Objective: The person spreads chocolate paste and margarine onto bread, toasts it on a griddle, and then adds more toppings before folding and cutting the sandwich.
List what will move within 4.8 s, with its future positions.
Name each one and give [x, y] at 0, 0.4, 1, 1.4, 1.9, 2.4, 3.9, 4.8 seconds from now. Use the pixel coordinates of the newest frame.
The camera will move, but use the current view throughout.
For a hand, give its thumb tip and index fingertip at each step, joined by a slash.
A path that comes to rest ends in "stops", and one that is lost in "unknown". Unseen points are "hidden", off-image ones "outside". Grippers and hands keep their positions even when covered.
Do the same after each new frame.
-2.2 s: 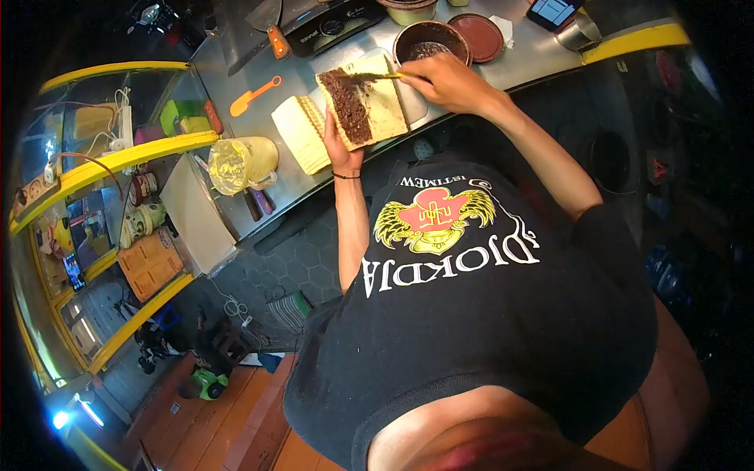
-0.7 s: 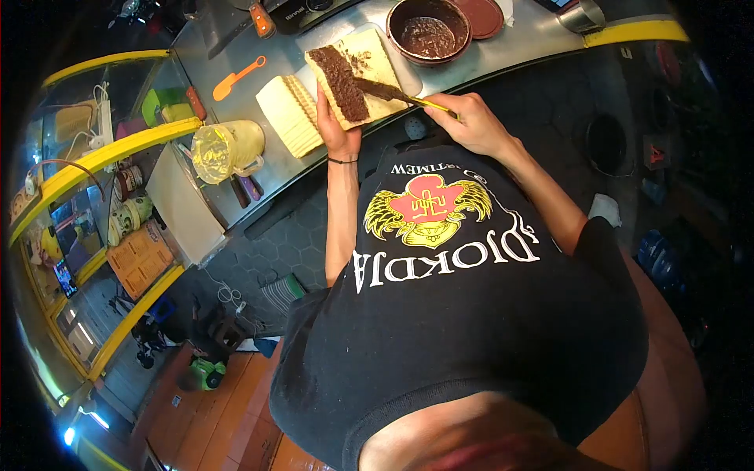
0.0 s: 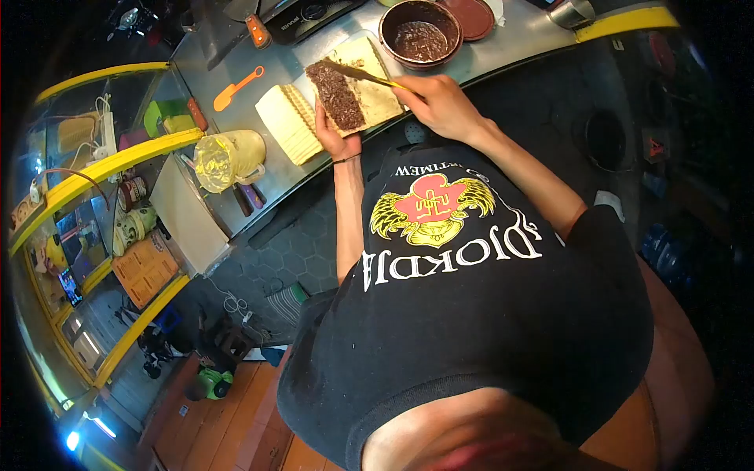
split bread loaf: [355, 86] [355, 86] [355, 85] [354, 84] [357, 86] [367, 79] [334, 97] [350, 83]
yellow-handled spatula: [369, 78] [392, 114] [376, 80] [422, 100] [446, 38] [449, 39] [440, 21] [454, 39]
round brown tub of chocolate paste: [419, 35] [419, 35] [419, 35] [419, 35] [419, 35] [419, 35] [419, 35] [450, 22]
left hand: [319, 103]/[324, 83] [320, 100]/[321, 79] [325, 86]/[322, 65] [318, 99]/[328, 81] [330, 85]/[325, 65] [360, 78]/[348, 69] [330, 91]/[297, 75] [474, 42]/[415, 9]
right hand: [398, 91]/[398, 87] [426, 128]/[415, 116] [399, 90]/[404, 90] [450, 103]/[448, 116] [470, 22]/[477, 16] [392, 83]/[388, 86] [457, 9]/[467, 10] [479, 20]/[490, 25]

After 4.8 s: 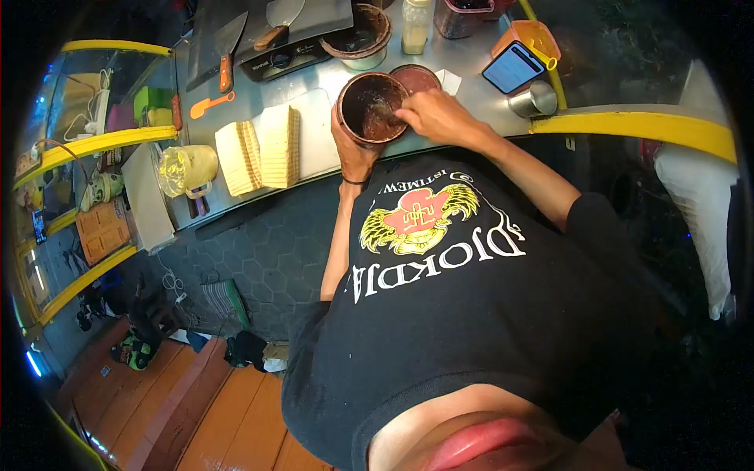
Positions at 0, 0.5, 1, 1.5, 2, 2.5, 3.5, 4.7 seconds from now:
yellow-handled spatula: [389, 117] [385, 115] [381, 106] [376, 108] [384, 96] [402, 82] [295, 122] [294, 118]
round brown tub of chocolate paste: [373, 108] [377, 105] [362, 103] [364, 98] [367, 91] stops
left hand: [397, 127]/[348, 90] [396, 127]/[346, 94] [393, 122]/[348, 91] [392, 125]/[355, 95] [381, 122]/[347, 92] [283, 136]/[257, 123] [257, 154]/[271, 138] [258, 148]/[265, 127]
right hand: [400, 111]/[415, 115] [401, 109]/[407, 131] [407, 103]/[414, 113] [388, 101]/[398, 118] [408, 92]/[413, 112] [431, 84]/[433, 105] [300, 137]/[309, 134] [297, 123]/[302, 117]

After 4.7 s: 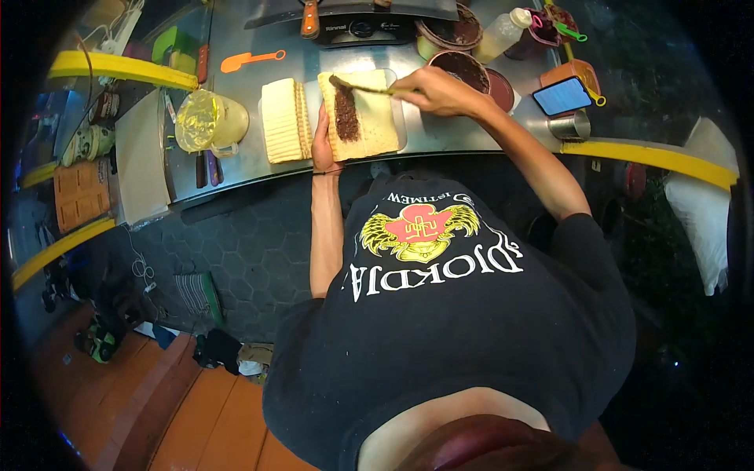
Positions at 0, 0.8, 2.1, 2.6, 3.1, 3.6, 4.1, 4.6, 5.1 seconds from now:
yellow-handled spatula: [368, 89] [395, 151] [472, 95] [391, 89] [400, 97] [385, 142] [384, 153] [389, 153] [387, 91]
left hand: [326, 110]/[335, 90] [323, 110]/[341, 98] [325, 100]/[344, 90] [328, 108]/[341, 91] [332, 107]/[338, 86] [326, 108]/[338, 91] [327, 108]/[339, 92] [329, 110]/[344, 98] [340, 93]/[341, 73]
right hand: [399, 91]/[398, 87] [435, 158]/[436, 155] [496, 113]/[493, 129] [413, 104]/[419, 110] [428, 110]/[434, 113] [417, 148]/[420, 146] [413, 159]/[419, 154] [425, 160]/[430, 160] [405, 102]/[403, 106]

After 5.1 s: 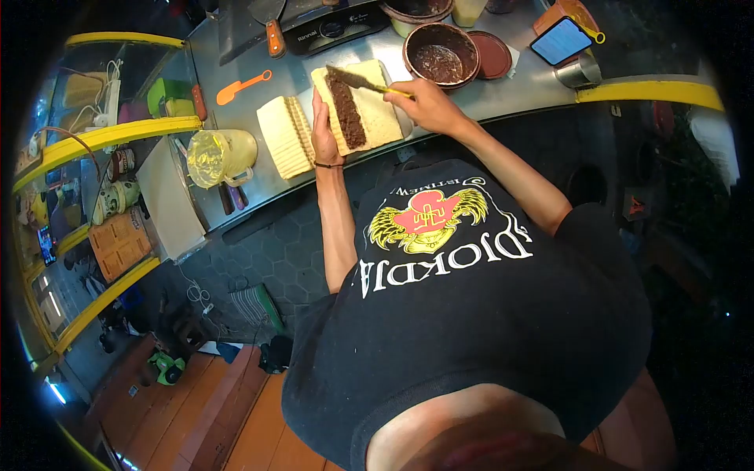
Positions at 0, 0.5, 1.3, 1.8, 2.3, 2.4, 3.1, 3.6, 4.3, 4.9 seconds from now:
yellow-handled spatula: [369, 85] [378, 117] [375, 75] [373, 84] [380, 75] [378, 67] [369, 112] [371, 94] [354, 74] [359, 97]
left hand: [326, 99]/[323, 78] [316, 104]/[325, 85] [339, 91]/[323, 68] [336, 93]/[324, 70] [336, 95]/[329, 71] [332, 97]/[329, 73] [320, 107]/[328, 94] [322, 115]/[329, 98] stops
right hand: [389, 92]/[391, 95] [404, 129]/[405, 135] [389, 90]/[384, 99] [390, 91]/[387, 100] [391, 84]/[384, 95] [391, 75]/[381, 87] [401, 101]/[401, 96] [397, 80]/[400, 78] [380, 74]/[387, 69] [384, 92]/[387, 86]

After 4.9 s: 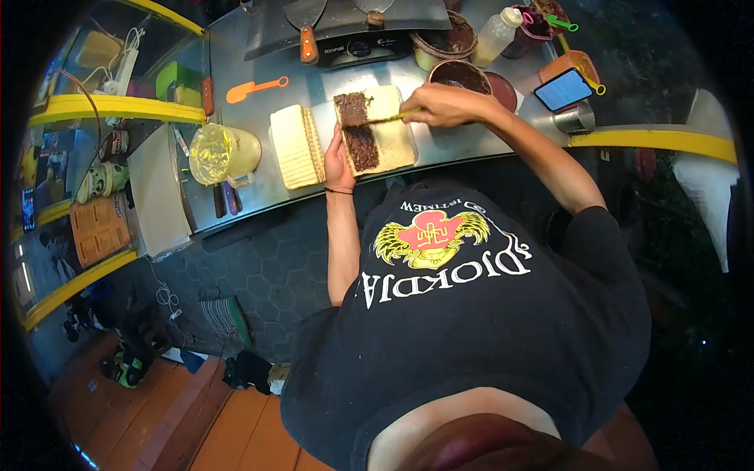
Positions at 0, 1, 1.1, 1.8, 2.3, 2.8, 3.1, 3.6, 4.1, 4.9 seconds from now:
yellow-handled spatula: [382, 119] [393, 125] [393, 114] [393, 167] [406, 143] [399, 167] [423, 131] [404, 101] [403, 119] [420, 144]
left hand: [338, 129]/[347, 113] [337, 129]/[350, 113] [338, 136]/[355, 119] [343, 135]/[357, 121] [339, 133]/[352, 118] [340, 133]/[357, 122] [343, 122]/[350, 105] [360, 118]/[354, 97] [352, 110]/[350, 92] [331, 125]/[346, 113]
right hand: [407, 118]/[409, 113] [424, 139]/[431, 140] [420, 121]/[425, 122] [430, 171]/[427, 167] [432, 156]/[431, 163] [445, 173]/[450, 170] [448, 145]/[449, 154] [422, 116]/[415, 128] [432, 141]/[435, 146] [452, 155]/[448, 171]

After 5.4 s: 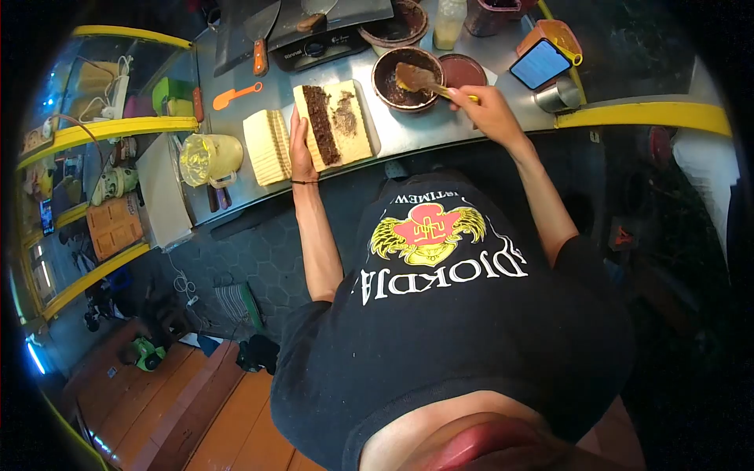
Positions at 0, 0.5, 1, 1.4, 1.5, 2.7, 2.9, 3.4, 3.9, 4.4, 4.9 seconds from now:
split bread loaf: [332, 124] [346, 114] [320, 129] [334, 125] stops
yellow-handled spatula: [432, 86] [427, 88] [427, 88] [427, 88] [427, 88] [425, 79] [439, 102] [470, 101] [501, 110] [441, 27] [422, 17]
left hand: [302, 116]/[302, 98] [368, 112]/[336, 83] [307, 127]/[302, 123] [317, 124]/[307, 121] [319, 127]/[303, 127] [343, 127]/[323, 101] [343, 129]/[322, 102] [344, 129]/[325, 102] [346, 125]/[331, 101] [342, 122]/[329, 99] [361, 81]/[364, 73]
right hand: [453, 93]/[457, 103] [488, 125]/[482, 116] [486, 148]/[480, 141] [437, 143]/[431, 137] [421, 143]/[414, 135] [420, 76]/[445, 90] [456, 101]/[468, 123] [491, 129]/[496, 140] [524, 133]/[524, 125] [467, 25]/[458, 32] [480, 72]/[485, 72]

